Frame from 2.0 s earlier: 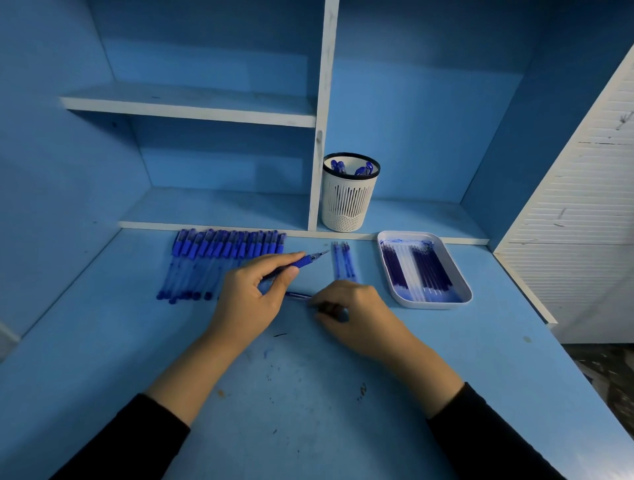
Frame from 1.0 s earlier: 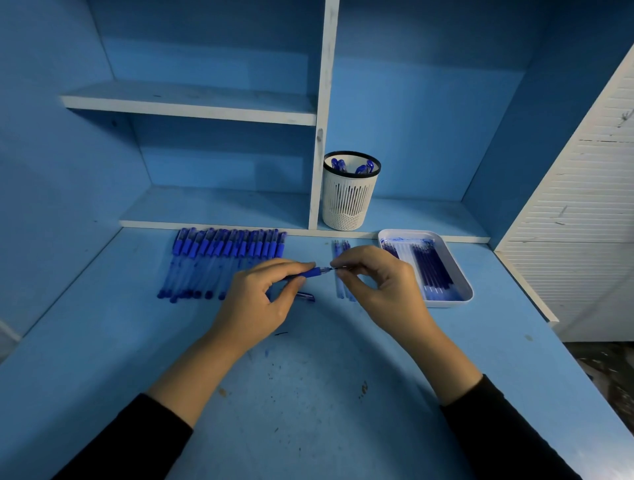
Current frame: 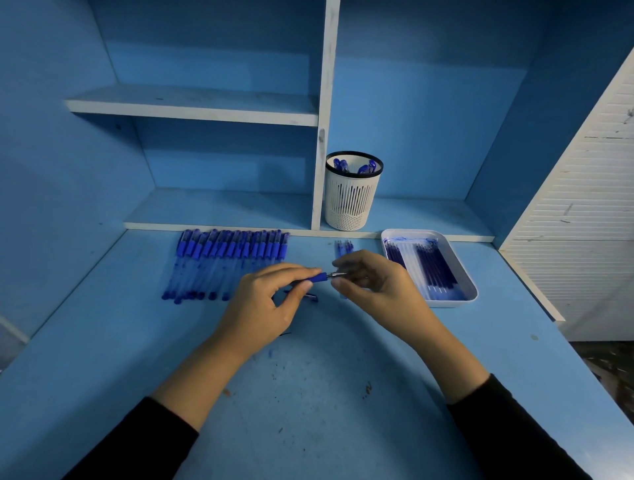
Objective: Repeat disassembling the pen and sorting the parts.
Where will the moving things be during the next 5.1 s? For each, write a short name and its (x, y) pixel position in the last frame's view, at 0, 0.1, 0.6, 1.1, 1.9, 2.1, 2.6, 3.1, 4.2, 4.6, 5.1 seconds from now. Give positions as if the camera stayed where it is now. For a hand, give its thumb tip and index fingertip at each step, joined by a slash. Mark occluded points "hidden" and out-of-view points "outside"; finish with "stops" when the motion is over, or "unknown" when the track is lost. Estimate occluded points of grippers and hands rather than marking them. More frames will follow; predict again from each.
blue gel pen: (296, 281) (296, 281) (296, 281) (296, 282) (276, 269) (279, 271) (291, 279) (302, 282) (422, 121) (370, 167) (374, 164)
blue pen cap: (310, 297) (310, 297) (310, 297) (310, 297) (314, 289) (341, 270) (325, 275) (323, 280) (457, 98) hidden hidden
silver pen tip cone: (335, 275) (335, 275) (335, 274) (335, 276) (309, 257) (313, 261) hidden hidden hidden hidden hidden
left hand: (307, 282)/(316, 266) (306, 281)/(314, 266) (306, 281)/(314, 266) (306, 282)/(315, 266) (283, 267)/(291, 254) (285, 271)/(294, 257) (298, 279)/(309, 265) (295, 280)/(308, 267) (265, 260)/(266, 238) (266, 258)/(268, 236) (259, 259)/(263, 237)
right hand: (336, 280)/(335, 269) (337, 281)/(334, 271) (336, 280)/(335, 270) (335, 283)/(335, 273) (326, 291)/(313, 286) (357, 266)/(344, 262) (339, 275)/(330, 267) (335, 281)/(329, 271) (455, 111)/(463, 97) (385, 159)/(381, 152) (302, 250)/(308, 239)

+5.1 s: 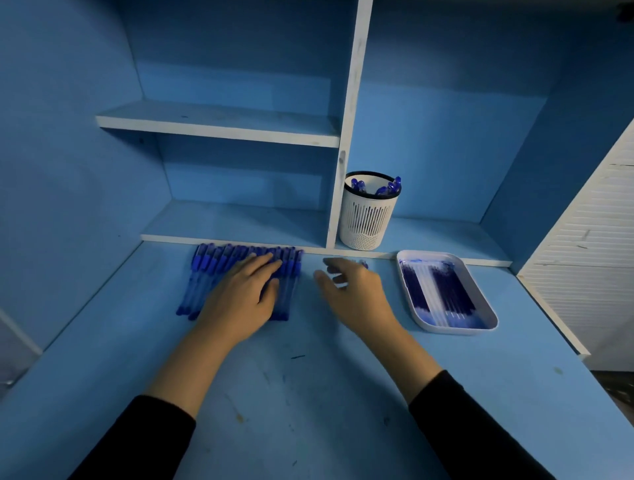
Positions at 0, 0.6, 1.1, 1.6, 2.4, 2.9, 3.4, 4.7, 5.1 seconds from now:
blue gel pen: (292, 283) (295, 286) (306, 288) (314, 284) (344, 319) (345, 327) (328, 307) (312, 311) (312, 312)
blue pen cap: hidden (297, 258) (303, 258) (295, 238) (348, 284) (355, 283) (363, 267) (321, 310) (321, 310)
silver pen tip cone: hidden hidden hidden hidden hidden hidden (330, 258) (335, 290) (335, 292)
left hand: (274, 277)/(277, 254) (267, 280)/(269, 257) (267, 279)/(271, 257) (291, 267)/(291, 243) (335, 303)/(342, 283) (333, 303)/(344, 277) (313, 281)/(319, 258) (310, 297)/(322, 283) (312, 298)/(323, 282)
right hand: (318, 270)/(324, 258) (301, 294)/(294, 279) (311, 297)/(308, 282) (320, 293)/(315, 276) (356, 273)/(356, 267) (365, 274)/(362, 267) (373, 271)/(373, 263) (334, 288)/(337, 285) (339, 291)/(338, 293)

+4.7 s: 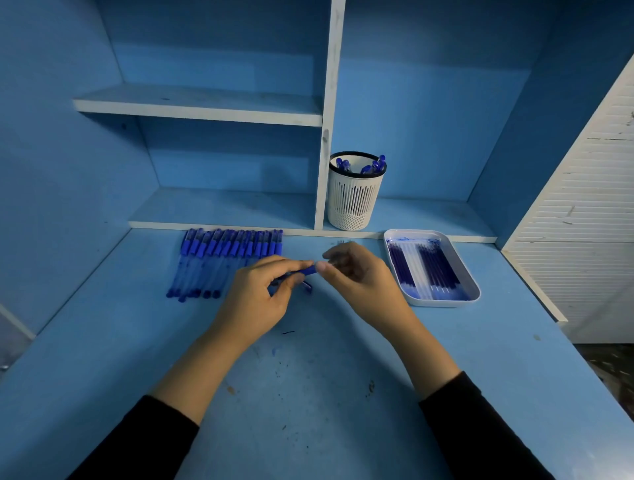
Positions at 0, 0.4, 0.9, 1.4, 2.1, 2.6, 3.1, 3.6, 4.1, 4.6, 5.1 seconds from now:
blue gel pen: (287, 276) (288, 277) (288, 276) (286, 275) (279, 272) (290, 280) (293, 279) (294, 264) (311, 265) stops
silver pen tip cone: (321, 266) (321, 269) (321, 267) (335, 260) (314, 299) stops
used pen refill: hidden hidden hidden (324, 263) (314, 259) (324, 272) (347, 250) (388, 247) (366, 256) (369, 265) (369, 265)
left hand: (297, 275)/(309, 261) (299, 276)/(309, 260) (300, 276)/(310, 261) (297, 273)/(306, 259) (290, 270)/(299, 255) (302, 279)/(315, 265) (306, 279)/(314, 261) (310, 260)/(316, 242) (328, 258)/(337, 244) (326, 258)/(333, 243) (324, 259)/(332, 242)
right hand: (320, 265)/(323, 262) (325, 268)/(325, 270) (325, 264)/(324, 262) (337, 263)/(334, 257) (316, 300)/(316, 295) (333, 273)/(330, 271) (366, 247)/(362, 236) (391, 241)/(377, 229) (370, 247)/(359, 246) (420, 266)/(408, 260) (419, 273)/(409, 268)

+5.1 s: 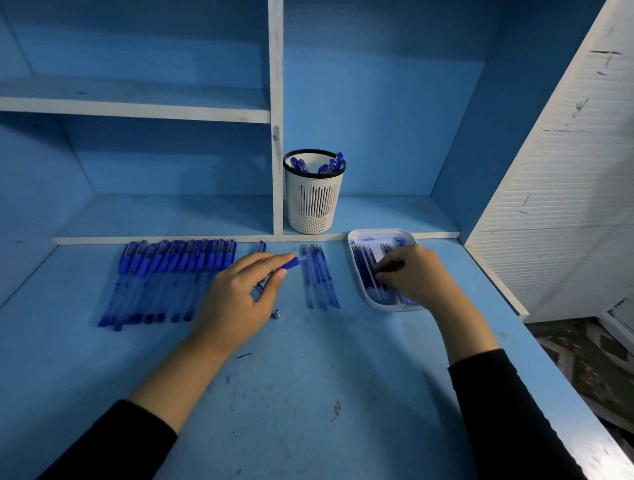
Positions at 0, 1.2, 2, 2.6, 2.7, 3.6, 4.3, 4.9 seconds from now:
blue gel pen: (265, 277) (264, 278) (263, 277) (261, 283) (261, 285) (218, 288) (231, 298) (238, 299)
silver pen tip cone: (275, 315) (275, 315) (275, 315) (275, 315) (275, 315) (273, 313) (277, 281) (285, 285)
full blue ink refill: (374, 268) (343, 240) (357, 230) (309, 252) (304, 256) (263, 265) hidden hidden
left hand: (282, 270)/(290, 250) (283, 271)/(287, 252) (278, 271)/(284, 250) (276, 278)/(284, 255) (275, 280)/(283, 257) (238, 282)/(248, 265) (254, 294)/(265, 279) (258, 299)/(272, 283)
right hand: (384, 275)/(374, 271) (345, 238)/(352, 234) (343, 237)/(349, 233) (322, 250)/(322, 241) (321, 250)/(318, 242) (279, 314)/(270, 309) (285, 283)/(279, 276) (283, 290)/(283, 277)

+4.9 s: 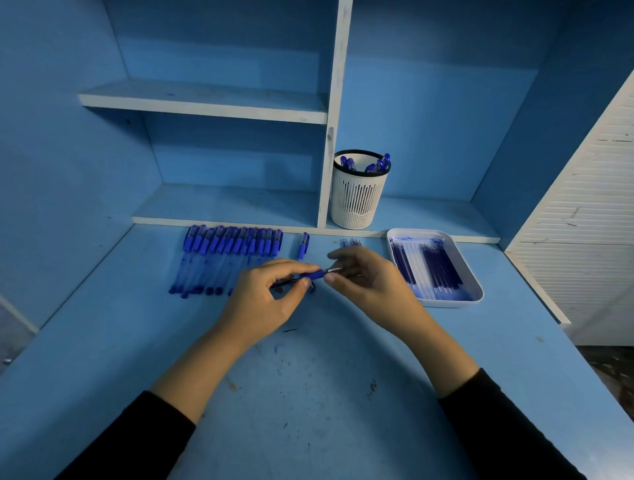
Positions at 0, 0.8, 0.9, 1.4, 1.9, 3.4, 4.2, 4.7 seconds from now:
blue gel pen: (288, 279) (290, 281) (290, 280) (264, 259) (273, 264) (299, 257) (376, 138) (361, 163)
blue pen cap: (312, 286) (312, 286) (312, 286) (309, 277) (332, 267) (331, 246) (393, 104) hidden
silver pen tip cone: (331, 270) (331, 273) (333, 271) (301, 244) (309, 253) hidden hidden hidden
left hand: (306, 281)/(319, 267) (308, 281)/(318, 268) (307, 281)/(319, 267) (276, 259)/(286, 243) (284, 264)/(293, 250) (304, 258)/(311, 243) (268, 258)/(268, 237) (269, 258)/(270, 239)
right hand: (329, 275)/(329, 264) (330, 275)/(331, 271) (332, 277)/(333, 269) (309, 287)/(310, 275) (346, 263)/(334, 261) (335, 246)/(329, 230) (391, 114)/(394, 105) (341, 219)/(341, 211)

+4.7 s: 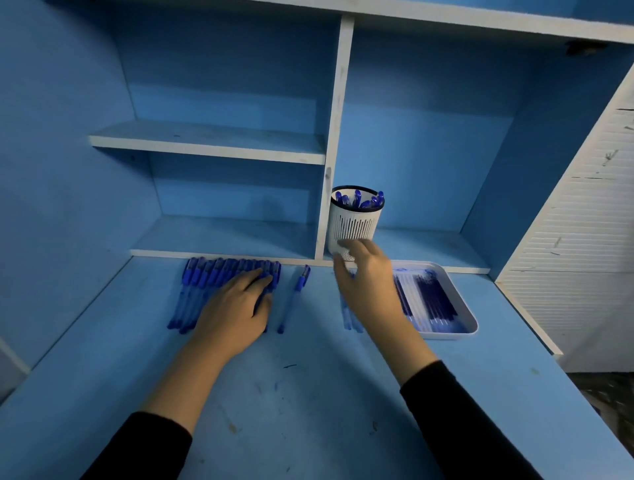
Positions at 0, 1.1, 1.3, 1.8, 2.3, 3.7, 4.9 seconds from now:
blue gel pen: (294, 298) (317, 308) (314, 319) (326, 336) (341, 351) (294, 316) (309, 333)
blue pen cap: (305, 273) (309, 266) (303, 263) (327, 276) (340, 302) (305, 326) (312, 329)
silver pen tip cone: hidden hidden hidden hidden hidden (306, 277) (324, 308)
left hand: (268, 292)/(269, 272) (277, 284)/(283, 263) (293, 287)/(296, 266) (314, 301)/(317, 280) (329, 315)/(336, 304) (288, 291)/(295, 275) (303, 313)/(314, 302)
right hand: (338, 253)/(339, 245) (317, 297)/(314, 279) (313, 307)/(313, 288) (342, 290)/(342, 269) (346, 293)/(343, 289) (310, 333)/(312, 326) (325, 306)/(327, 310)

